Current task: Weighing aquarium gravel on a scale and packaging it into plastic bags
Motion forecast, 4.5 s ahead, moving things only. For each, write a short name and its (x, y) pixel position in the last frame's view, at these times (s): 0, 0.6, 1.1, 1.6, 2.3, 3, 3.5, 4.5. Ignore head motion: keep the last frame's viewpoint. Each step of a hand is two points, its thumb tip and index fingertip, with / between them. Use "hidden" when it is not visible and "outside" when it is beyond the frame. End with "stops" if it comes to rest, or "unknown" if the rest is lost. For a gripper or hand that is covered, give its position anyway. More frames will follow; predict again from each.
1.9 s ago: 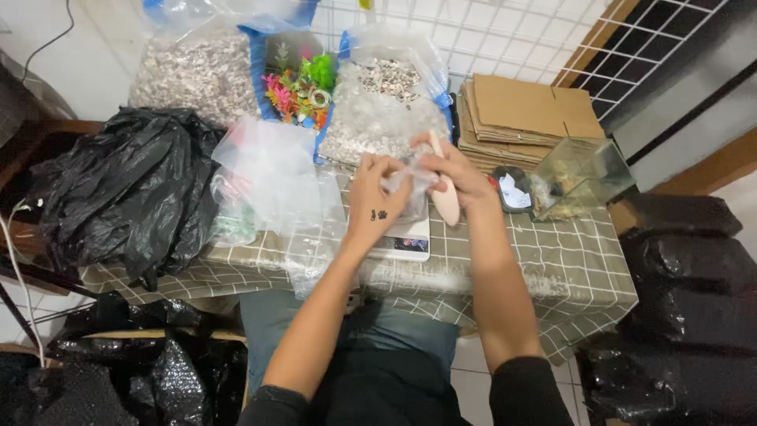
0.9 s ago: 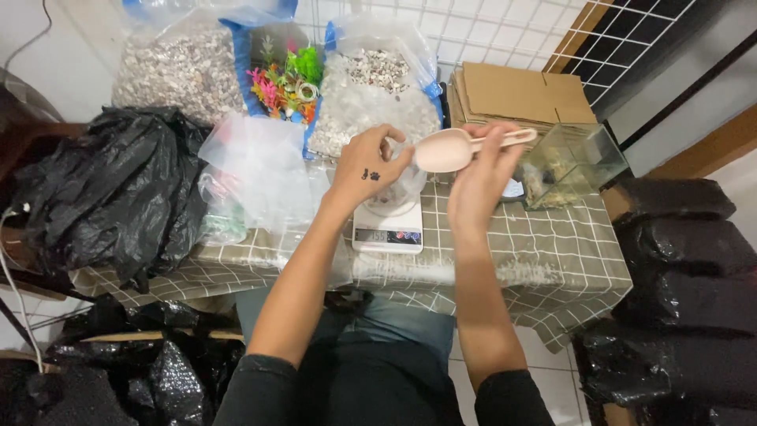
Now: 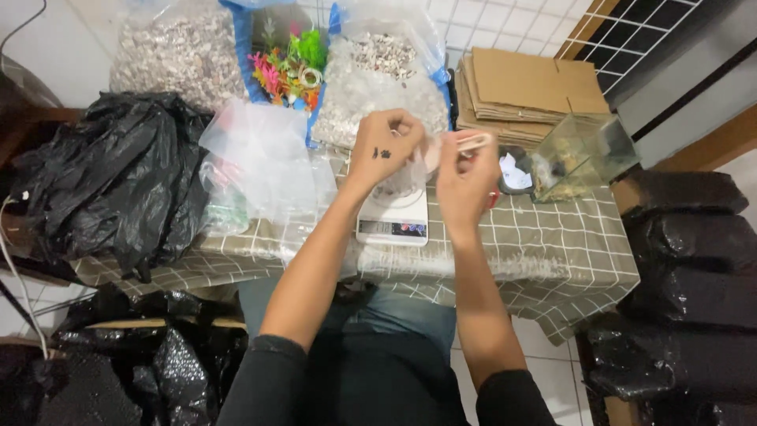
pale pink plastic scoop: (442, 149) (447, 167) (435, 154) (440, 154) (478, 150) (486, 148) (487, 145) (463, 109)
small clear plastic bag of gravel: (402, 175) (400, 180) (398, 170) (398, 169) (403, 171) (403, 171) (403, 171) (397, 132)
left hand: (422, 130)/(421, 135) (396, 197)/(396, 164) (399, 190)/(392, 161) (390, 179)/(392, 162) (358, 148)/(365, 137) (347, 145)/(359, 136) (418, 180)/(425, 137) (394, 128)/(393, 118)
right hand: (450, 136)/(455, 138) (465, 147)/(470, 147) (458, 132)/(457, 136) (470, 134)/(466, 136) (509, 140)/(510, 143) (519, 145)/(523, 148) (521, 144)/(525, 146) (483, 115)/(477, 106)

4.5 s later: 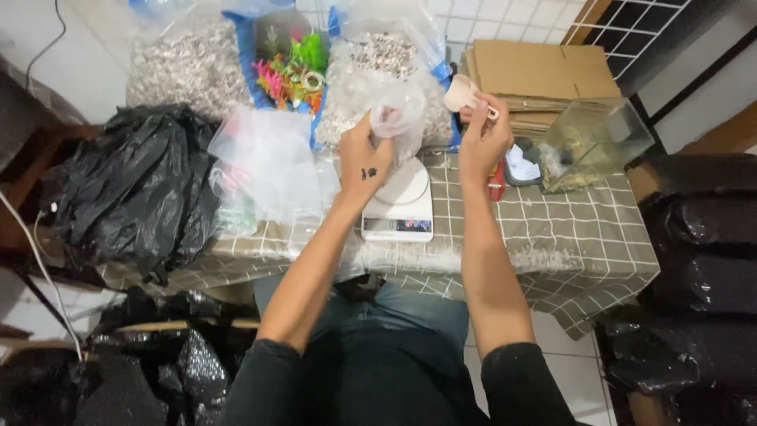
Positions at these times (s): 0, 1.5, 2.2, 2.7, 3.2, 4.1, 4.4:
pale pink plastic scoop: (466, 98) (491, 114) (442, 160) (444, 152) (442, 154) (432, 149) (449, 146)
small clear plastic bag of gravel: (397, 124) (406, 170) (401, 180) (403, 170) stops
left hand: (394, 121)/(393, 111) (347, 135)/(355, 128) (414, 146)/(406, 150) (387, 155)/(391, 143) (389, 183)/(390, 162) stops
right hand: (486, 103)/(480, 95) (547, 116)/(522, 110) (480, 143)/(464, 149) (479, 127)/(473, 140) (487, 130)/(466, 138) (474, 125)/(459, 131) (501, 129)/(484, 132)

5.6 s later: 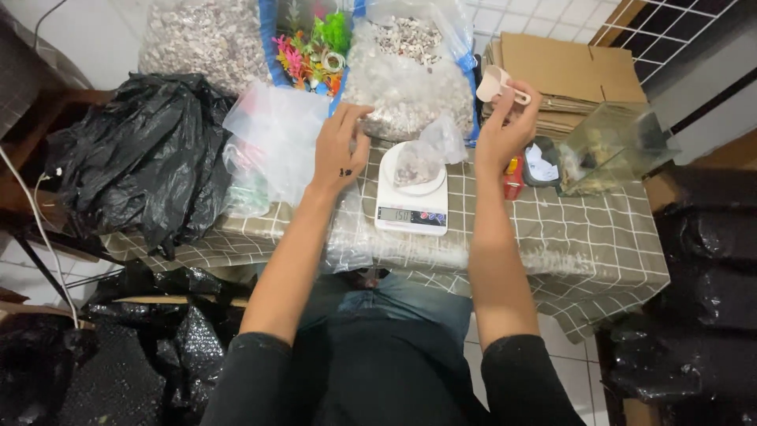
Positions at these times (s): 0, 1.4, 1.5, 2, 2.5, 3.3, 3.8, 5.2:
pale pink plastic scoop: (498, 86) (427, 74) (422, 62) outside outside outside stops
small clear plastic bag of gravel: (426, 156) (426, 156) (426, 156) (426, 156) (426, 156) (426, 156) (420, 153) (417, 130)
left hand: (359, 134)/(373, 114) (398, 64)/(405, 53) (399, 25)/(408, 15) outside outside outside (422, 108)/(425, 104) (410, 142)/(380, 88)
right hand: (512, 91)/(512, 87) (441, 89)/(424, 64) (432, 81)/(422, 50) outside outside outside (427, 134)/(429, 115) (444, 114)/(445, 123)

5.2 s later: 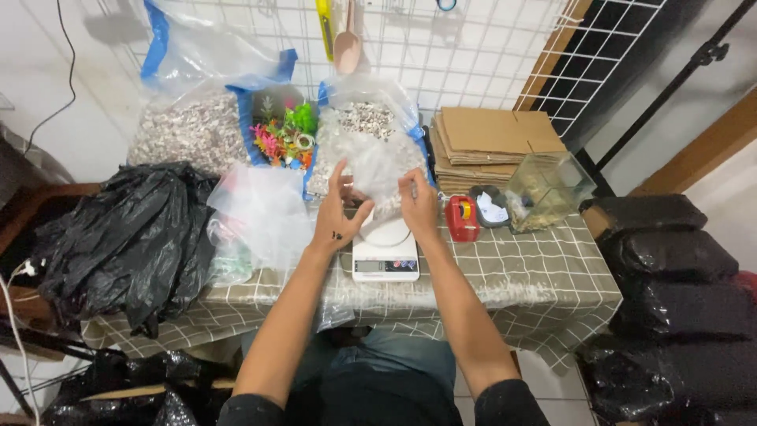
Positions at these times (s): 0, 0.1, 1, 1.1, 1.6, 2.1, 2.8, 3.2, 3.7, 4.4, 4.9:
small clear plastic bag of gravel: (378, 192) (379, 194) (380, 209) (379, 211) (370, 212) (367, 206) (389, 196) (376, 196) (374, 203) (382, 200) (397, 185)
left hand: (374, 202)/(343, 161) (376, 204)/(358, 167) (361, 193)/(349, 196) (356, 192)/(352, 184) (362, 196)/(366, 182) (337, 185)/(340, 193) (376, 208)/(359, 172) (329, 182)/(334, 179) (327, 184)/(324, 169) (349, 169)/(354, 165) (370, 186)/(360, 169)
right hand: (400, 176)/(403, 183) (394, 181)/(396, 189) (393, 179)/(394, 190) (390, 180)/(390, 187) (373, 204)/(365, 192) (379, 189)/(378, 197) (412, 174)/(408, 189) (398, 178)/(397, 186) (393, 187)/(393, 191) (396, 190)/(395, 188) (427, 171)/(425, 172)

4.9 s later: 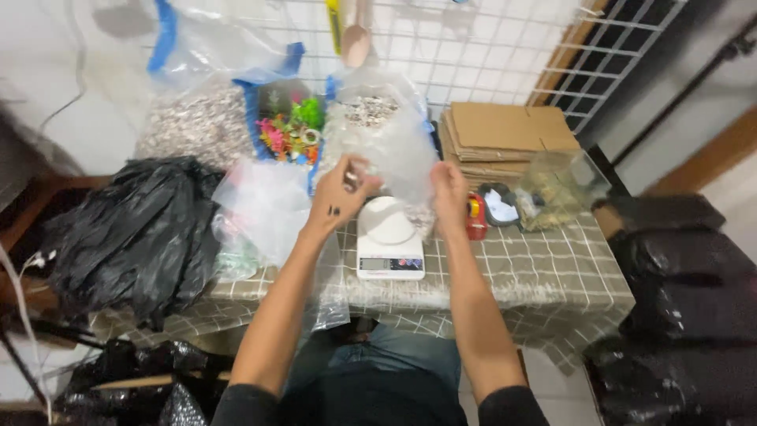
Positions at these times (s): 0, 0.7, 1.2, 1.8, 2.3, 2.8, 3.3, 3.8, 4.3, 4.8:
small clear plastic bag of gravel: (405, 180) (381, 182) (376, 180) (387, 181) (389, 179) (389, 177) (372, 176) (383, 177) (390, 185) (388, 188)
left hand: (377, 181)/(367, 164) (353, 187)/(357, 194) (352, 189)/(352, 182) (367, 200)/(364, 188) (368, 197)/(365, 189) (374, 203)/(362, 191) (375, 200)/(362, 184) (376, 202)/(369, 194) (369, 204)/(365, 187) (375, 205)/(365, 177)
right hand: (436, 166)/(433, 167) (386, 183)/(388, 183) (378, 193)/(380, 192) (390, 182)/(394, 174) (385, 186)/(390, 187) (385, 193)/(386, 205) (380, 193)/(382, 187) (386, 192)/(386, 183) (381, 207)/(380, 182) (390, 189)/(389, 184)

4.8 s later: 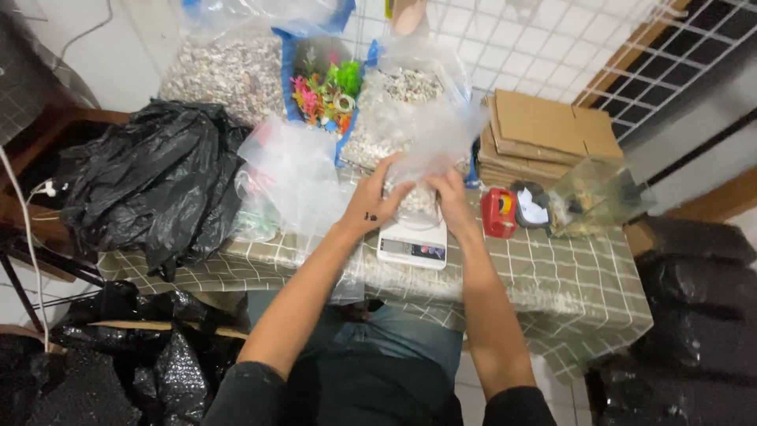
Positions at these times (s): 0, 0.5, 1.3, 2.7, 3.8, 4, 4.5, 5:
small clear plastic bag of gravel: (426, 172) (411, 183) (423, 170) (423, 176) (422, 159) (423, 162) (419, 165) (445, 159)
left hand: (412, 187)/(405, 156) (395, 173)/(399, 179) (397, 139)/(405, 107) (390, 143)/(391, 145) (401, 164)/(402, 177) (402, 163)/(407, 166) (395, 169)/(400, 165) (399, 201)/(425, 170)
right hand: (428, 173)/(426, 167) (421, 170)/(420, 169) (448, 162)/(439, 165) (450, 163)/(446, 165) (433, 166)/(440, 158) (430, 165)/(429, 162) (421, 171)/(423, 172) (447, 161)/(440, 167)

